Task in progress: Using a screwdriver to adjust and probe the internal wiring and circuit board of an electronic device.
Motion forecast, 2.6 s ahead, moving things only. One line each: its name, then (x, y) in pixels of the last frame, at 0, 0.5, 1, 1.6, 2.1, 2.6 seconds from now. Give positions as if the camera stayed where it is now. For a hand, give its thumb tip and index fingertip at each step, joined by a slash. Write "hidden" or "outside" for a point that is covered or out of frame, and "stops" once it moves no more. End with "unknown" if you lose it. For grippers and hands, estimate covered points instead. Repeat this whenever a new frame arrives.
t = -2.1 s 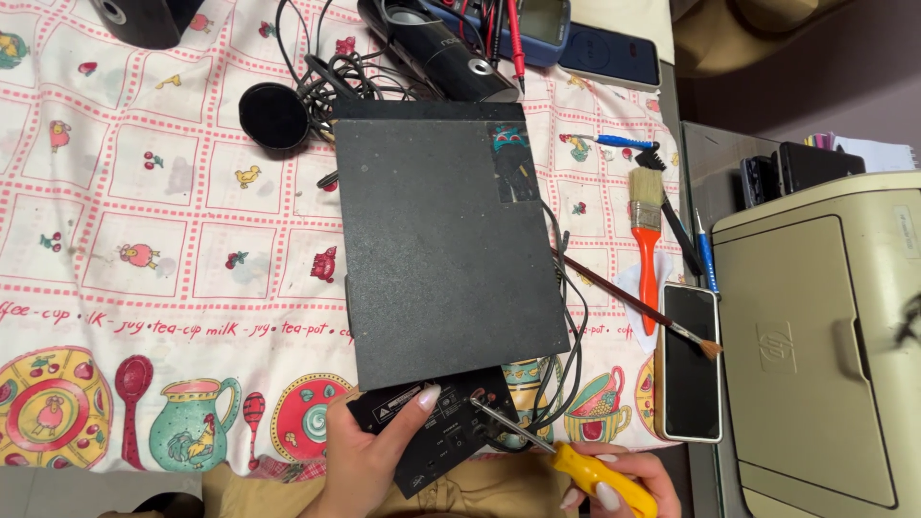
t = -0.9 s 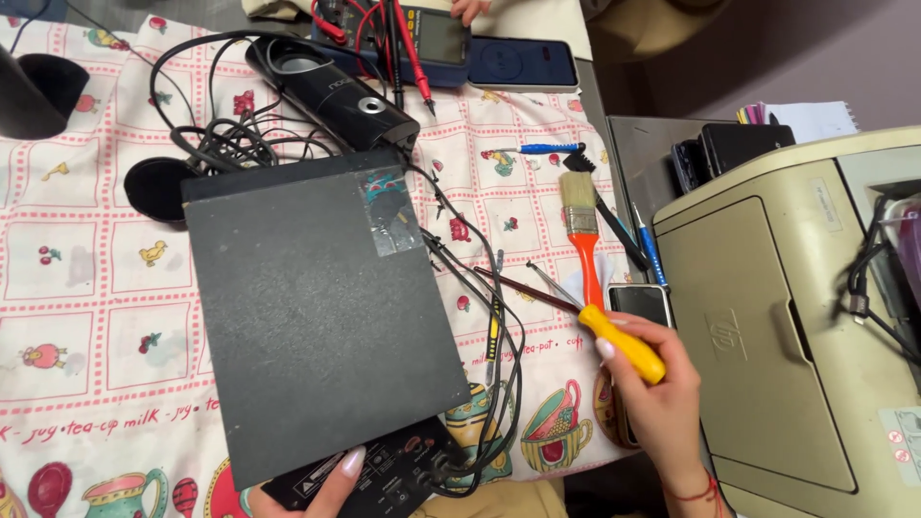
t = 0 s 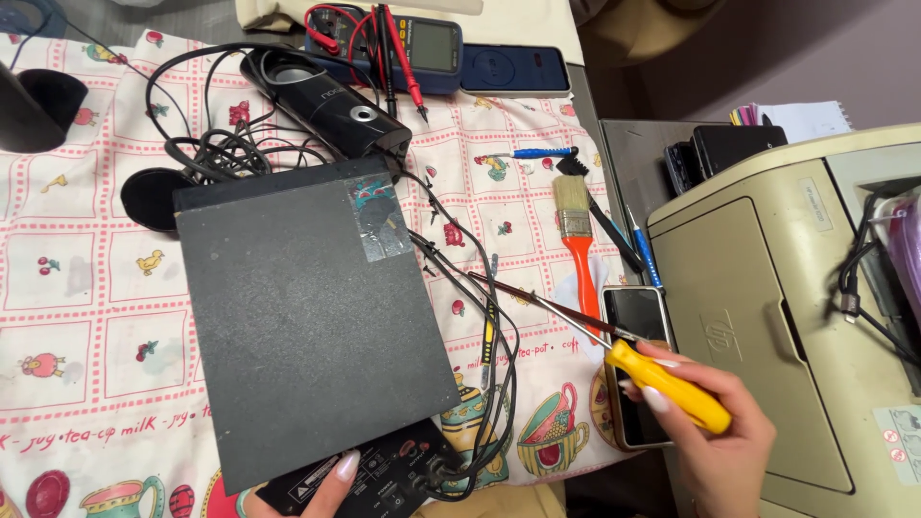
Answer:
yellow-handled screwdriver: (633, 364) (593, 432) (536, 450) (538, 450) (532, 446) (583, 428)
right hand: (652, 395)/(666, 375) (644, 444)/(619, 423) (567, 433)/(553, 439) (570, 439)/(560, 438) (570, 437)/(560, 437) (623, 431)/(605, 422)

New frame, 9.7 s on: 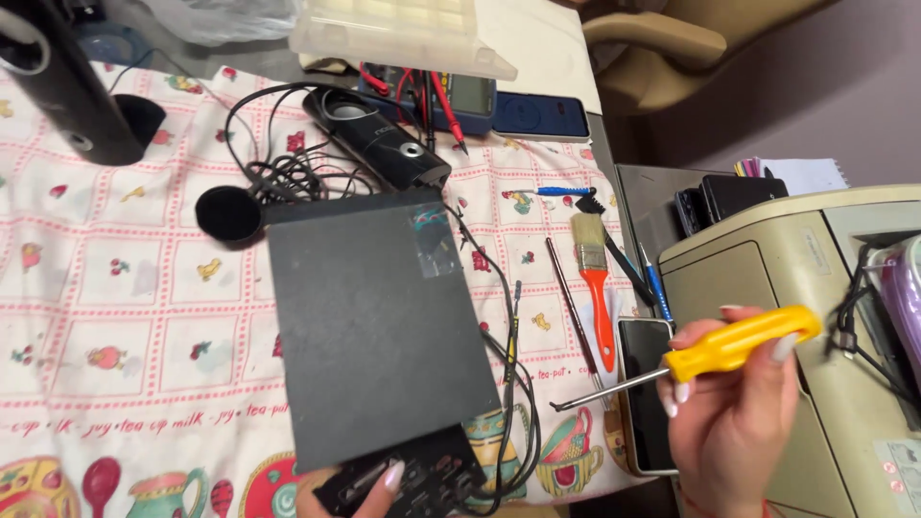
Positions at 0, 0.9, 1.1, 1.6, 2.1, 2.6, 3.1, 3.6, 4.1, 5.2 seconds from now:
yellow-handled screwdriver: (691, 361) (562, 485) (558, 478) (549, 494) (549, 486) (551, 498) (546, 493) (543, 497) (547, 494) (544, 485)
left hand: (398, 474)/(361, 462) (393, 464)/(385, 444) (395, 466)/(394, 450) (393, 470)/(394, 454) (387, 458)/(382, 449) (383, 470)/(387, 467) stops
right hand: (780, 342)/(727, 319) (624, 497)/(609, 463) (612, 489)/(605, 460) outside/(591, 481) outside/(590, 478) outside/(593, 492) outside/(588, 489) outside/(585, 492) outside/(589, 480) (592, 512)/(586, 473)

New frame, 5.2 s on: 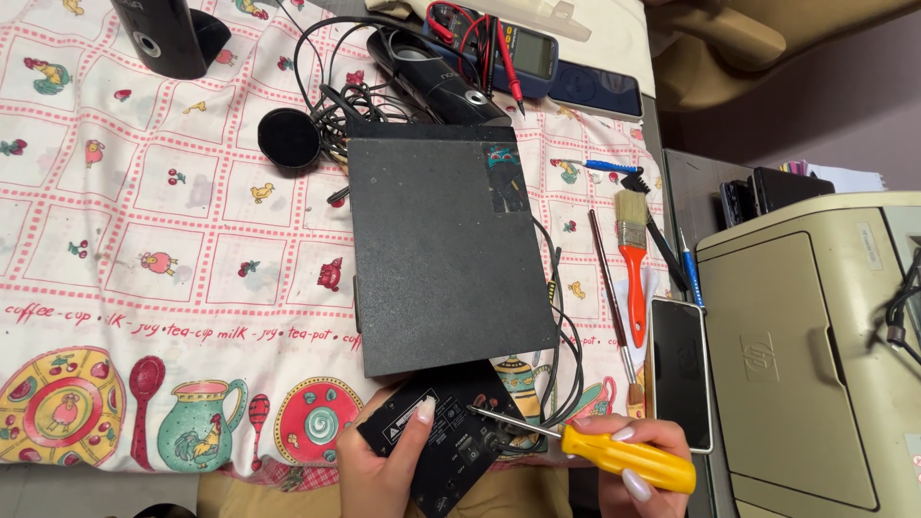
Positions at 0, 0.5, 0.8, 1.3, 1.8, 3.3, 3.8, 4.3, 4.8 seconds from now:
yellow-handled screwdriver: (583, 445) (586, 446) (590, 443) (589, 444) (587, 444) (596, 462) (597, 461) (602, 467) (589, 471)
black speaker back panel with circuit board: (442, 433) (442, 433) (441, 434) (437, 435) (443, 434) (457, 424) (459, 422) (459, 423) (448, 432)
left hand: (427, 406)/(427, 406) (426, 406)/(424, 416) (424, 403)/(408, 378) (417, 419)/(369, 381) (434, 433)/(379, 415) (465, 417)/(468, 408) (453, 423)/(469, 413) (470, 431)/(449, 407) (452, 429)/(393, 389)
right hand: (632, 474)/(627, 439) (637, 474)/(631, 439) (644, 474)/(638, 439) (640, 474)/(636, 440) (635, 473)/(633, 439) (642, 492)/(645, 460) (627, 485)/(645, 457) (645, 499)/(650, 465) (622, 515)/(632, 470)

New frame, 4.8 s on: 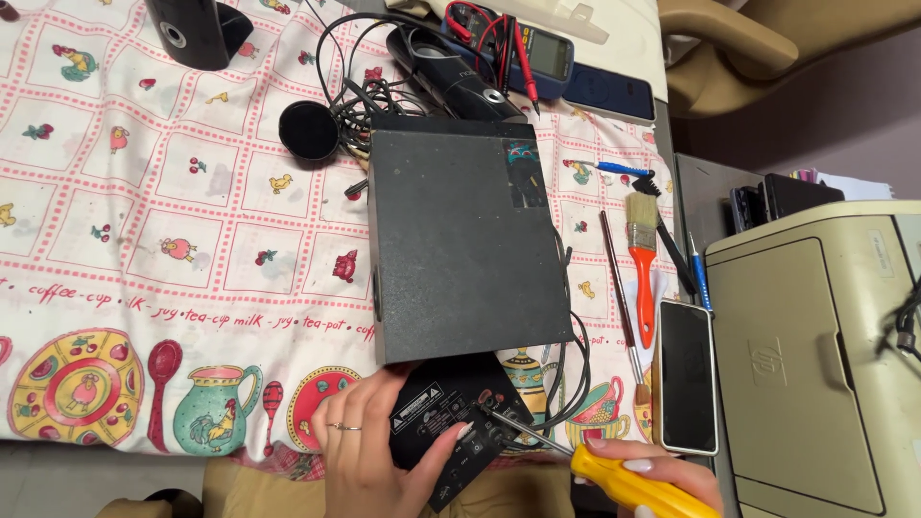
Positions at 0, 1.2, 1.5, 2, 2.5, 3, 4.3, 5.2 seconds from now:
yellow-handled screwdriver: (593, 468) (594, 462) (586, 462) (571, 459) (593, 468) (586, 470) (589, 460) (625, 498)
black speaker back panel with circuit board: (455, 424) (450, 428) (447, 427) (451, 430) (457, 432) (462, 432) (461, 429) (477, 425)
left hand: (459, 422)/(402, 381) (440, 438)/(423, 392) (438, 438)/(422, 389) (446, 440)/(431, 392) (449, 442)/(433, 391) (455, 442)/(437, 397) (455, 444)/(443, 394) (470, 460)/(456, 378)
right hand: (626, 512)/(637, 468) (663, 474)/(649, 430) (612, 500)/(636, 454) (593, 491)/(597, 450) outside/(655, 448) (626, 501)/(642, 458) (619, 488)/(656, 447) outside/(681, 459)

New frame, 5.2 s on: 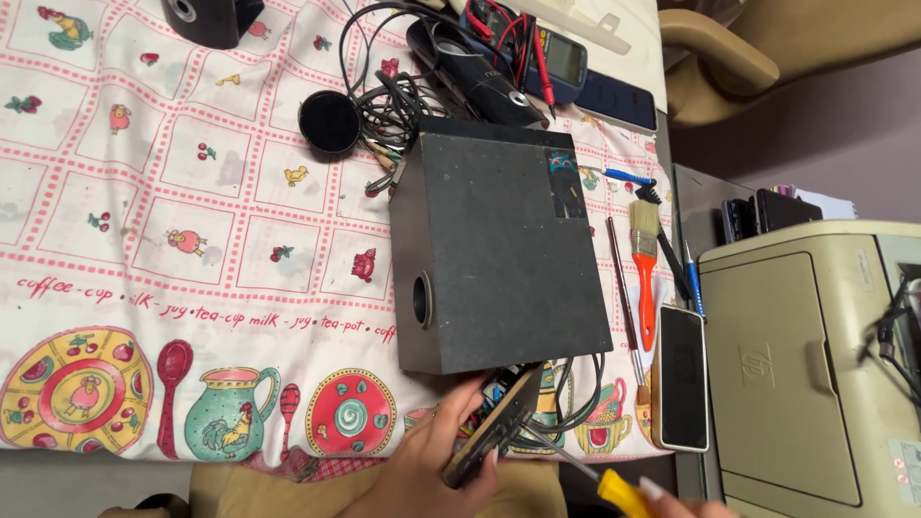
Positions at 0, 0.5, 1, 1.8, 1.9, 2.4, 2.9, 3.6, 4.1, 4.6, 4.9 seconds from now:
yellow-handled screwdriver: (614, 489) (601, 490) (585, 491) (580, 477) (579, 480) (577, 484) (579, 492) (584, 483) (583, 473) (576, 483) (583, 472)
black speaker back panel with circuit board: (497, 423) (521, 431) (501, 425) (483, 425) (483, 426) (479, 424) (491, 426) (474, 434) (470, 432) stops
left hand: (489, 457)/(476, 377) (488, 441)/(500, 393) (505, 504)/(483, 387) (475, 454)/(480, 387) (473, 453)/(481, 390) (477, 443)/(476, 388) (478, 437)/(495, 389) (476, 442)/(484, 393) (473, 437)/(479, 389) stops

